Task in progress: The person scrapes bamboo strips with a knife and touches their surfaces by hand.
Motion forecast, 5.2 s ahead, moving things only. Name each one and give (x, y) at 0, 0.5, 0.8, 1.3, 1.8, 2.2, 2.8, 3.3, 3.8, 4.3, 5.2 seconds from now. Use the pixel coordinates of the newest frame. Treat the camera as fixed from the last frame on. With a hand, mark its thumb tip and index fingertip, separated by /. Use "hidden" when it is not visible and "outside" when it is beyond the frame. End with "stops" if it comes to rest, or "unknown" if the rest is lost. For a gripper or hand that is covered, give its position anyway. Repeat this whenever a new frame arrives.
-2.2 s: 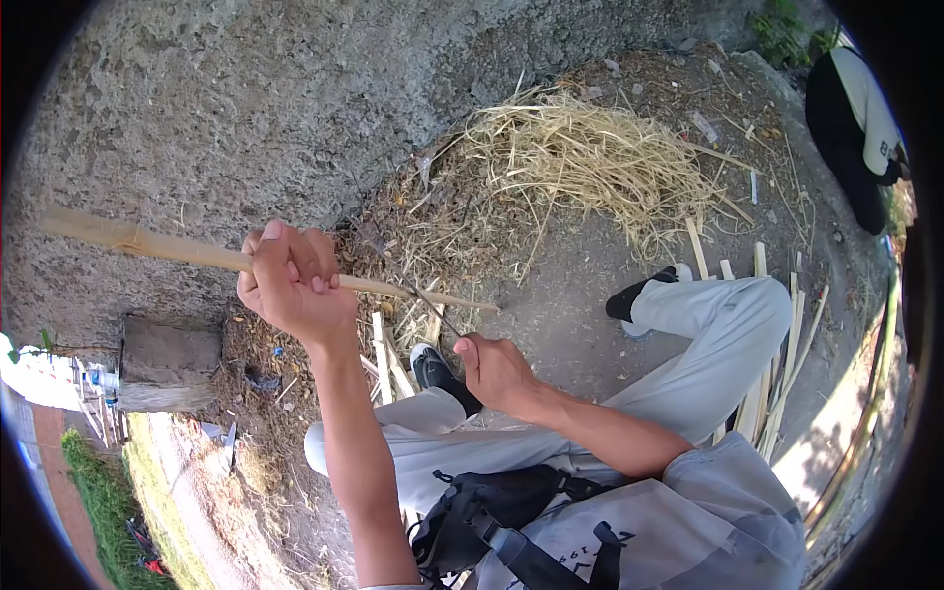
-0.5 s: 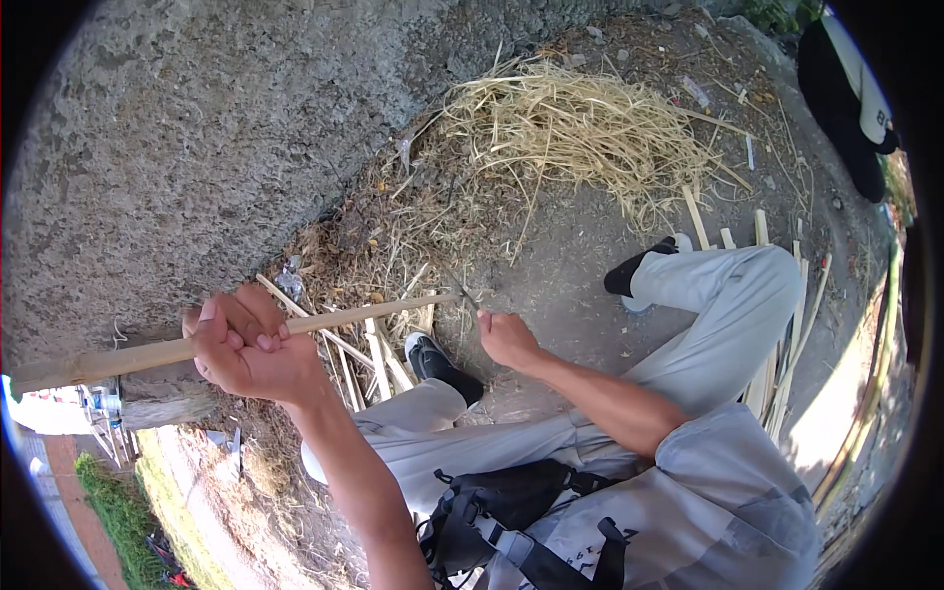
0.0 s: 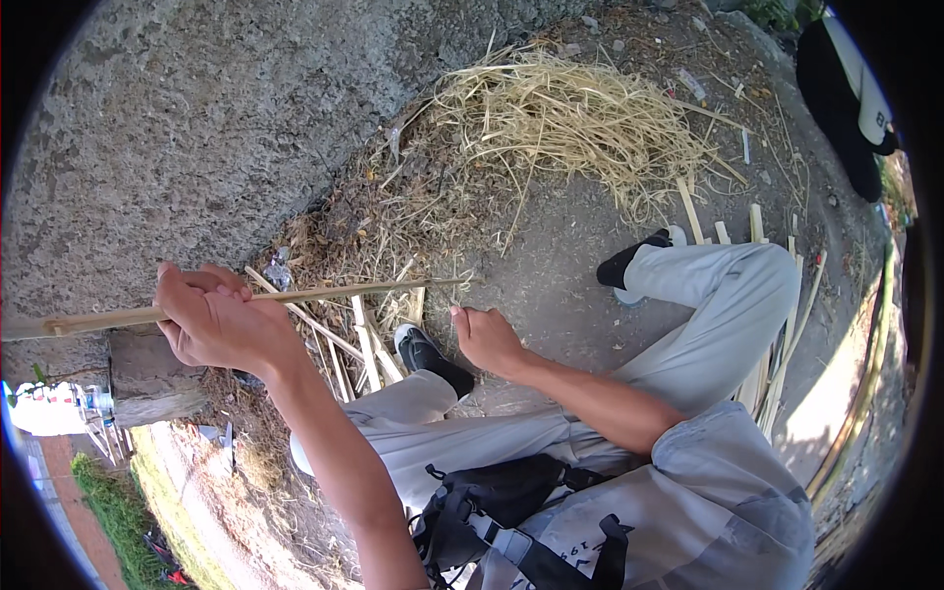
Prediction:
long green bamboo strip: (302, 295) (305, 277) (303, 279) (304, 288) (302, 307) (301, 302) (307, 303) (303, 297) (303, 301) (294, 305) (291, 326)
knife with wooden handle: (457, 296) (452, 293) (499, 293) (460, 287) (447, 306) (453, 299) (483, 308) (507, 303) (515, 303) (509, 307) (515, 300)
left hand: (164, 261)/(191, 296) (162, 220)/(177, 261) (158, 227)/(176, 263) (164, 249)/(174, 271) (158, 285)/(177, 312) (156, 277)/(185, 308) (154, 283)/(182, 317) (152, 273)/(169, 303) (159, 281)/(178, 307) (150, 278)/(171, 302) (145, 329)/(167, 337)
right hand: (457, 309)/(465, 325) (449, 304)/(458, 324) (501, 302)/(510, 317) (475, 295)/(488, 315) (452, 307)/(465, 326) (465, 303)/(475, 318) (488, 310)/(495, 323) (508, 310)/(520, 323) (517, 315)/(528, 325) (517, 315)/(526, 332) (527, 314)/(537, 328)

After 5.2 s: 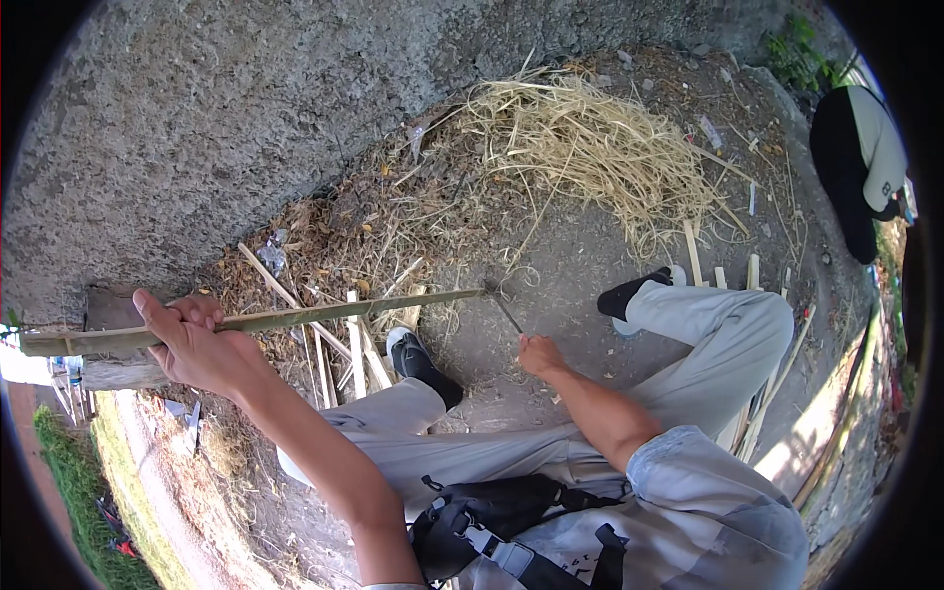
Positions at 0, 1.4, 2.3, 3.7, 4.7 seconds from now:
long green bamboo strip: (302, 314) (340, 329) (435, 261) (420, 259) (423, 265)
knife with wooden handle: (510, 317) (577, 226) (670, 209) (665, 212) (670, 219)
left hand: (138, 293)/(160, 306) (166, 387)/(186, 367) (268, 310)/(280, 298) (277, 300)/(277, 301) (242, 326)/(244, 322)
right hand: (521, 333)/(528, 348) (545, 252)/(549, 265) (629, 205)/(641, 213) (622, 204)/(637, 212) (628, 210)/(643, 216)

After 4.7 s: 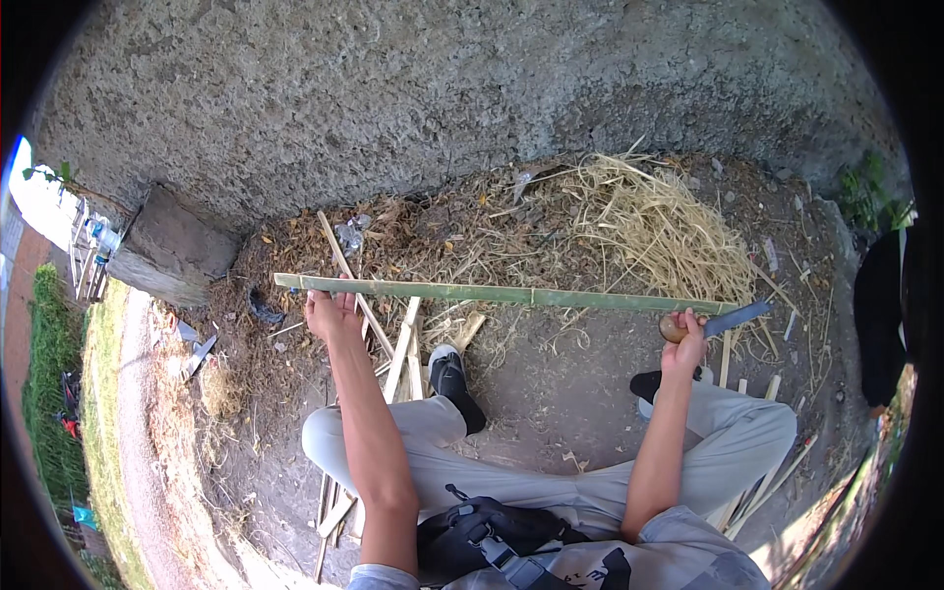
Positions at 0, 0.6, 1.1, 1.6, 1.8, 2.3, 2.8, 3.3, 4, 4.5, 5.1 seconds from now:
long green bamboo strip: (509, 295) (510, 301) (517, 300) (523, 300) (522, 300) (526, 304) (536, 303) (533, 303) (569, 294) (603, 292) (712, 314)
knife with wooden handle: (720, 323) (716, 333) (714, 327) (709, 311) (709, 308) (711, 311) (710, 314) (707, 314) (750, 314) (760, 323) (837, 332)
left hand: (313, 283)/(314, 282) (331, 285)/(336, 276) (324, 291)/(332, 280) (312, 297)/(317, 288) (303, 301)/(312, 292) (307, 303)/(311, 295) (315, 303)/(316, 293) (311, 306)/(315, 295) (338, 285)/(347, 285) (358, 270)/(362, 273) (573, 307)/(550, 237)
right hand: (688, 306)/(699, 315) (693, 309)/(700, 317) (689, 304)/(696, 314) (691, 297)/(697, 304) (688, 295)/(696, 303) (692, 296)/(701, 305) (692, 298)/(698, 307) (690, 298)/(696, 306) (735, 291)/(738, 300) (787, 303)/(789, 298) (805, 284)/(815, 309)

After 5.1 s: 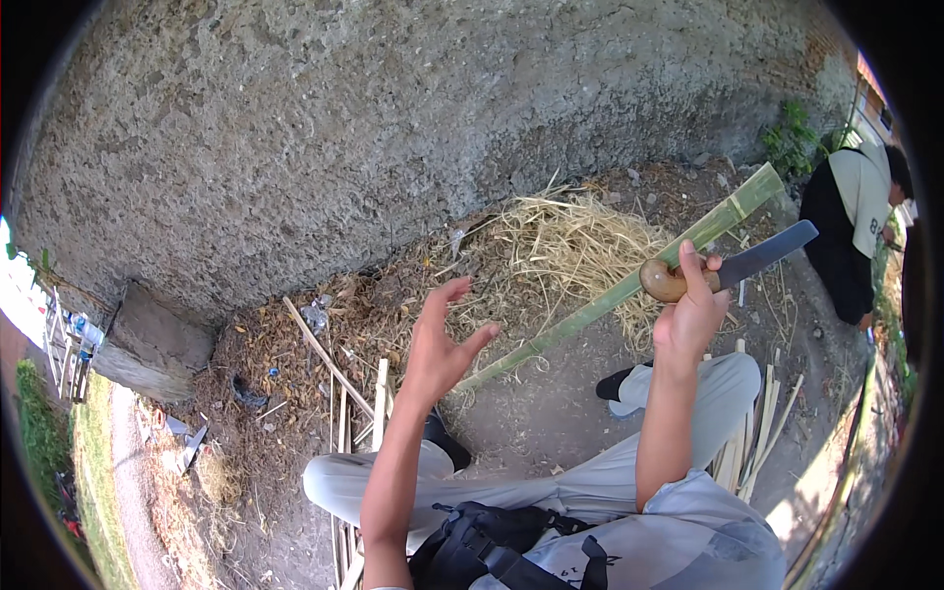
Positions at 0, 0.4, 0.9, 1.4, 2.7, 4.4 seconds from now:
long green bamboo strip: (612, 298) (518, 248) (424, 271) (415, 275) (483, 287) (459, 287)
knife with wooden handle: (737, 267) (666, 233) (515, 325) (497, 330) (478, 314) (472, 339)
left hand: (496, 328)/(464, 278) (521, 288)/(520, 263) (445, 273)/(441, 246) (327, 187)/(377, 202) (393, 183)/(435, 229) (352, 198)/(396, 213)
right hand: (689, 242)/(710, 259) (612, 250)/(632, 250) (512, 361)/(512, 361) (518, 355)/(516, 383) (499, 357)/(497, 375) (493, 371)/(497, 391)

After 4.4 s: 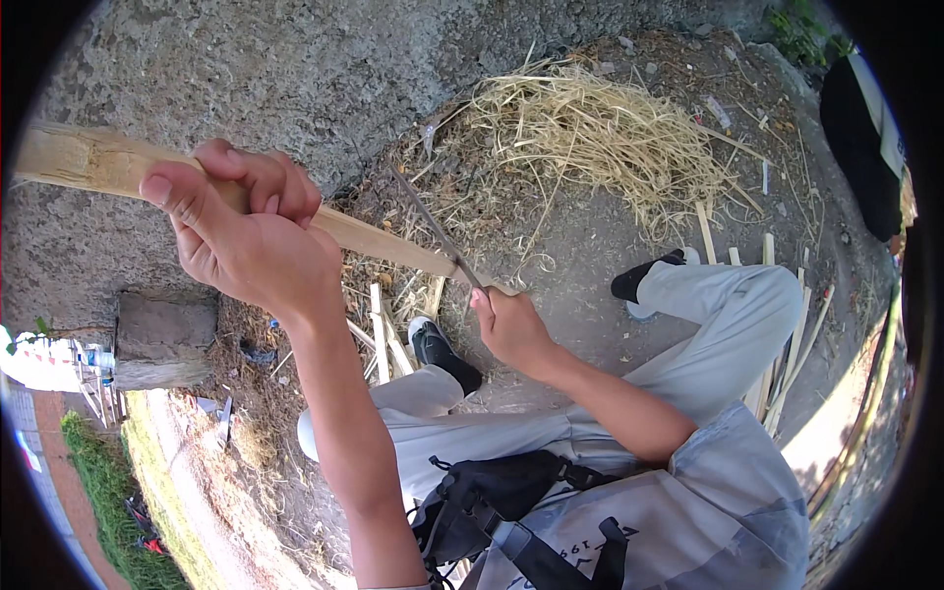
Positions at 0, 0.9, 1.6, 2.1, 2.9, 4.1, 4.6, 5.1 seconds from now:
long green bamboo strip: (354, 235) (351, 241) (318, 238) (340, 233) (354, 252) (358, 261) (343, 262) (339, 269)
knife with wooden handle: (454, 255) (452, 259) (517, 254) (444, 247) (491, 282) (440, 270) (387, 251) (393, 250)
left hand: (140, 189)/(239, 159) (133, 218)/(227, 188) (178, 184)/(193, 170) (192, 143)/(233, 144) (218, 166)/(246, 203) (203, 211)/(223, 250) (221, 189)/(227, 238) (228, 225)/(231, 257)
right hand: (484, 291)/(493, 311) (481, 301)/(489, 313) (520, 284)/(532, 293) (482, 280)/(476, 280) (505, 307)/(505, 324) (475, 318)/(469, 322) (439, 308)/(428, 303) (439, 296)/(440, 316)

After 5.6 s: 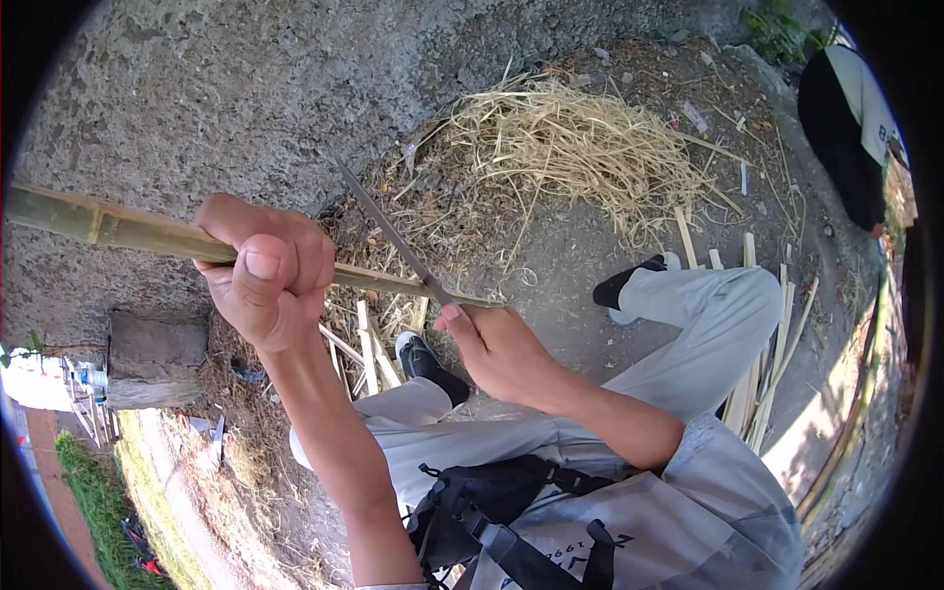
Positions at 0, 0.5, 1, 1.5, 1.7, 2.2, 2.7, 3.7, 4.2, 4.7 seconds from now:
long green bamboo strip: (347, 276) (333, 281) (342, 283) (328, 274) (324, 271) (316, 291) (314, 304) (322, 298) (288, 304) (191, 323)
knife with wooden handle: (416, 265) (442, 304) (482, 296) (511, 321) (461, 295) (473, 304) (467, 297) (476, 310) (506, 298) (527, 249)
right hand: (454, 302)/(460, 329) (448, 314)/(463, 330) (494, 318)/(504, 343) (503, 328)/(515, 349) (468, 312)/(477, 332) (478, 316)/(488, 333) (474, 314)/(485, 335) (480, 319)/(492, 333) (505, 322)/(519, 331) (529, 290)/(541, 301)

